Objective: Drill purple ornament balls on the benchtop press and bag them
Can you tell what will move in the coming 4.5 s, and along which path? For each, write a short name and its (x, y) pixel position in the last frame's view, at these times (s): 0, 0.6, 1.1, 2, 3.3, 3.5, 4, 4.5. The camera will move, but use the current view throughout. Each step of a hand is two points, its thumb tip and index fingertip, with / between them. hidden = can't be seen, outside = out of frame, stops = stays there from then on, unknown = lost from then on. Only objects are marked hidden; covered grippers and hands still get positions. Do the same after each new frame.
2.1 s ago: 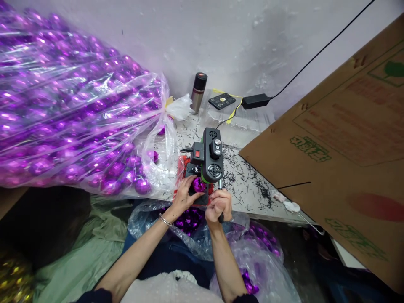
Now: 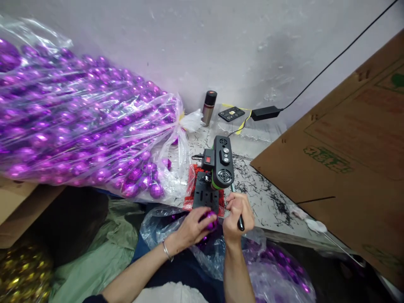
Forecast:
purple ornament ball: (166, 164) (165, 164) (169, 168) (208, 192) stops
drill press lever with black grip: (241, 223) (237, 224) (238, 223) (240, 225) (232, 226) stops
left hand: (209, 228)/(215, 216) (168, 168)/(169, 162) (170, 168)/(173, 158) (209, 199)/(208, 185) stops
right hand: (236, 200)/(224, 210) (234, 202)/(222, 212) (236, 201)/(224, 212) (234, 202)/(223, 212) (231, 210)/(219, 213) (230, 210)/(219, 213) (230, 210)/(219, 213) (235, 208)/(221, 215)

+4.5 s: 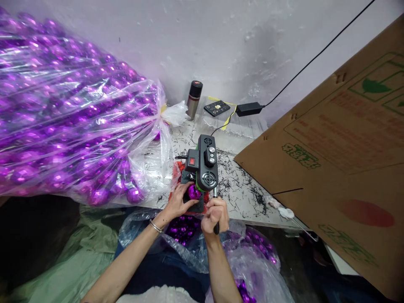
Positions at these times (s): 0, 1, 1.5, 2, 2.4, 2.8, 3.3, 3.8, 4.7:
purple ornament ball: (157, 136) (157, 136) (159, 133) (171, 189) (185, 192) (194, 191) (194, 190) (194, 190) (195, 194)
drill press lever with black grip: (217, 227) (223, 226) (221, 226) (231, 221) (228, 222) (228, 222) (219, 225) (217, 225) (230, 219)
left hand: (196, 199)/(194, 183) (158, 147)/(159, 146) (166, 140)/(159, 132) (166, 180)/(169, 181) (190, 193)/(184, 184) (196, 195)/(190, 180) (197, 196)/(193, 182) (197, 196)/(193, 182) (197, 200)/(195, 185)
right hand: (220, 209)/(206, 215) (221, 203)/(209, 214) (219, 204)/(208, 214) (226, 195)/(215, 210) (224, 198)/(212, 210) (223, 200)/(211, 210) (218, 206)/(205, 212) (215, 209)/(204, 212) (226, 197)/(214, 209)

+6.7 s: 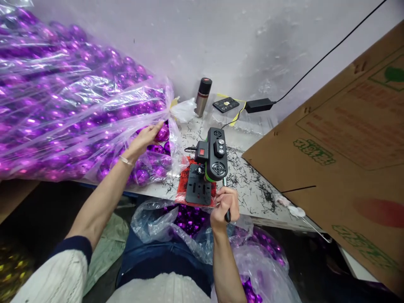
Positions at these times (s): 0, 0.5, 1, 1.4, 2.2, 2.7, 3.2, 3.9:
purple ornament ball: (162, 133) (180, 185) (188, 183) (197, 184) (201, 184) stops
drill press lever with black grip: (227, 215) (229, 214) (241, 207) (240, 209) (235, 213) (225, 217) (224, 217) (235, 213)
left hand: (166, 124)/(165, 131) (177, 177)/(182, 181) (192, 181)/(188, 174) (201, 190)/(197, 177) (203, 192)/(199, 179) stops
right hand: (226, 196)/(214, 202) (227, 195)/(215, 203) (237, 183)/(224, 198) (236, 186)/(223, 199) (231, 192)/(219, 202) (224, 201)/(212, 204) (224, 202)/(212, 205) (233, 193)/(220, 200)

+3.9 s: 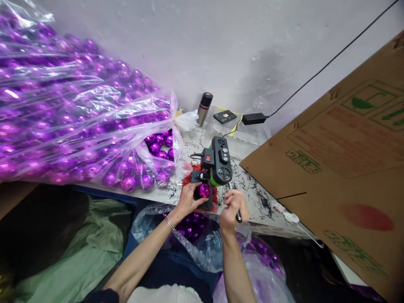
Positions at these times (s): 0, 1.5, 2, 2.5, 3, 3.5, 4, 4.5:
purple ornament ball: (172, 154) (187, 187) (199, 189) (202, 190) (202, 191) (202, 192) (203, 190) (202, 211)
drill press lever with black grip: (238, 215) (237, 214) (237, 215) (237, 216) (228, 219) (227, 219) (223, 218) (238, 216)
left hand: (205, 198)/(201, 184) (190, 183)/(188, 181) (201, 196)/(198, 182) (205, 195)/(201, 185) (206, 196)/(201, 186) (206, 196)/(202, 185) (207, 197)/(203, 185) (205, 220)/(204, 196)
right hand: (235, 196)/(223, 204) (234, 194)/(222, 204) (233, 196)/(221, 203) (233, 196)/(222, 205) (227, 204)/(215, 207) (227, 204)/(215, 208) (224, 205)/(214, 209) (236, 194)/(224, 204)

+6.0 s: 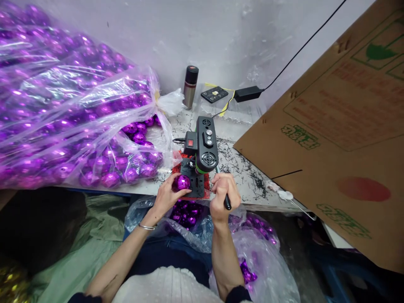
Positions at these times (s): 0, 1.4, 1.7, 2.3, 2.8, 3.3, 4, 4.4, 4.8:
purple ornament ball: (183, 183) (194, 178) (194, 178) (195, 178) (194, 206) hidden hidden hidden hidden
purple ornament ball: (140, 139) (140, 139) (140, 139) (140, 139) (140, 139) (148, 139) (185, 175) (191, 177) (194, 179)
drill press lever with black grip: (227, 202) (217, 207) (216, 207) (214, 206) (221, 204) (220, 205) (226, 203) (225, 204) (224, 206)
left hand: (189, 188)/(181, 176) (199, 185)/(193, 171) (198, 185)/(193, 171) (199, 184)/(194, 170) (166, 164)/(168, 155) (156, 141)/(147, 132) (190, 179)/(183, 170) (194, 182)/(189, 170) (197, 185)/(192, 171)
right hand: (222, 180)/(210, 192) (217, 191)/(205, 196) (217, 192)/(205, 197) (216, 192)/(205, 197) (219, 184)/(208, 195) (218, 186)/(207, 195) (221, 181)/(210, 194) (220, 182)/(209, 194) (219, 185)/(209, 194)

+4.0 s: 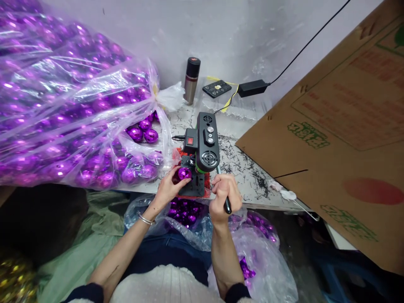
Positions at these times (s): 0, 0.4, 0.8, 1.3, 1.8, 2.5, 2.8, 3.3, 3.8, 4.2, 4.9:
purple ornament ball: (184, 173) (191, 176) (194, 177) (194, 177) (194, 177) (196, 186) hidden hidden hidden hidden hidden
purple ornament ball: (151, 136) (151, 136) (151, 136) (151, 136) (151, 136) (151, 136) (151, 136) (153, 129) (180, 180) (189, 175) (194, 177)
drill press lever with black grip: (227, 205) (226, 206) (225, 208) (218, 209) (217, 208) (229, 201) (220, 206) (221, 206) (229, 202) (227, 204) (217, 208)
left hand: (190, 178)/(183, 168) (194, 181)/(189, 168) (197, 184)/(192, 169) (199, 184)/(193, 170) (199, 184)/(193, 170) (199, 195)/(196, 177) (167, 161)/(170, 150) (160, 136)/(153, 126) (181, 177)/(181, 176) (194, 179)/(187, 167) (196, 184)/(190, 170)
right hand: (222, 182)/(210, 195) (221, 183)/(209, 194) (220, 186)/(208, 195) (217, 192)/(204, 196) (217, 193)/(204, 196) (223, 180)/(212, 192) (219, 187)/(207, 197) (219, 186)/(207, 196) (223, 178)/(212, 192) (220, 181)/(209, 192) (217, 191)/(204, 196)

